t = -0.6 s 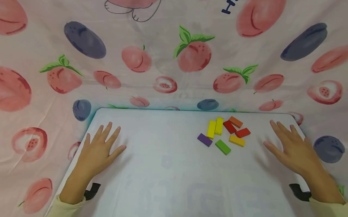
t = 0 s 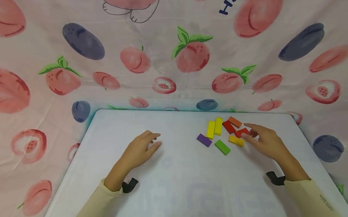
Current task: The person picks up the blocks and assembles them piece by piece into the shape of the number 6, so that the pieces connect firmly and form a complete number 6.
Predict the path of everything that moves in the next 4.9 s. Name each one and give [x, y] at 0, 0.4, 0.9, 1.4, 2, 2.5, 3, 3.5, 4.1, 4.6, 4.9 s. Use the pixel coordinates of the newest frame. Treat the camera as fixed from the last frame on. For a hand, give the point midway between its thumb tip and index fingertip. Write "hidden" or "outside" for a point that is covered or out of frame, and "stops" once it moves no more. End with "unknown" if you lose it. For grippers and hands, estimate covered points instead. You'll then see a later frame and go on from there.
left hand: [162, 140] [185, 138] [201, 135] [203, 135] [201, 138] [197, 141] [196, 142] [199, 143] stops
right hand: [243, 131] [228, 127] [215, 124] [212, 125] [212, 125] [215, 129] [216, 130] [215, 130] [215, 129] [212, 128] [216, 124]

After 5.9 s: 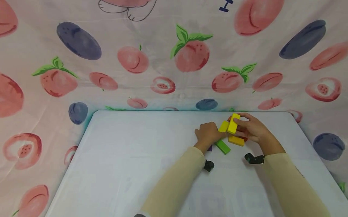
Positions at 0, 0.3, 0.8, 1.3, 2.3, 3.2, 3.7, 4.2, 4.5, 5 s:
yellow block: [234, 124] [234, 124] [230, 125] [222, 124] [194, 124] [174, 119] [170, 117] [170, 119] stops
yellow block: [223, 127] [223, 128] [213, 125] [194, 129] [164, 139] [158, 137] [159, 138] stops
left hand: [223, 135] [220, 134] [214, 128] [199, 132] [167, 133] [163, 131] [164, 131] stops
right hand: [234, 117] [235, 117] [232, 118] [223, 118] [197, 119] [178, 115] [174, 114] [173, 115] stops

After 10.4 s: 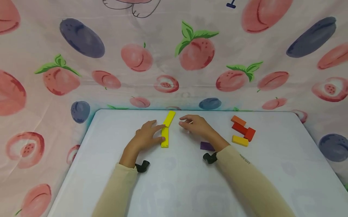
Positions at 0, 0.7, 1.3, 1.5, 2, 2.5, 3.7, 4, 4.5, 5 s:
purple block: [207, 146] [207, 146] [207, 145] [207, 146] [207, 145] [207, 146] [188, 144] [185, 143] [180, 146] [177, 146]
right hand: [180, 122] [202, 142] [207, 145] [207, 145] [207, 146] [208, 146] [189, 142] [187, 141] [183, 142] [181, 142]

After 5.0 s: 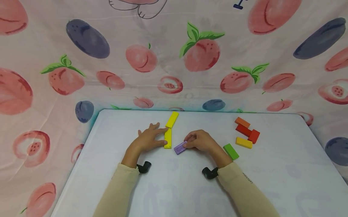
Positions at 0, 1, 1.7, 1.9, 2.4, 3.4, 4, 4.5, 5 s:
right hand: [185, 143] [185, 143] [185, 143] [185, 144] [185, 144] [185, 142] [200, 137] [223, 141] [229, 146]

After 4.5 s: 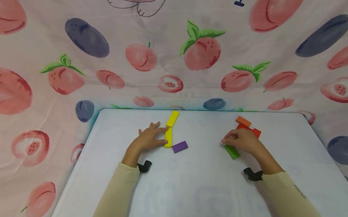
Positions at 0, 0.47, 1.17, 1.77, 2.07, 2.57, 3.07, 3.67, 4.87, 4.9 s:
green block: [232, 152] [232, 152] [232, 151] [230, 152] [229, 153] [227, 155] [221, 153] [211, 151] [198, 147] [198, 147]
right hand: [223, 140] [230, 145] [232, 150] [233, 152] [232, 154] [229, 155] [222, 151] [210, 148] [198, 144] [198, 144]

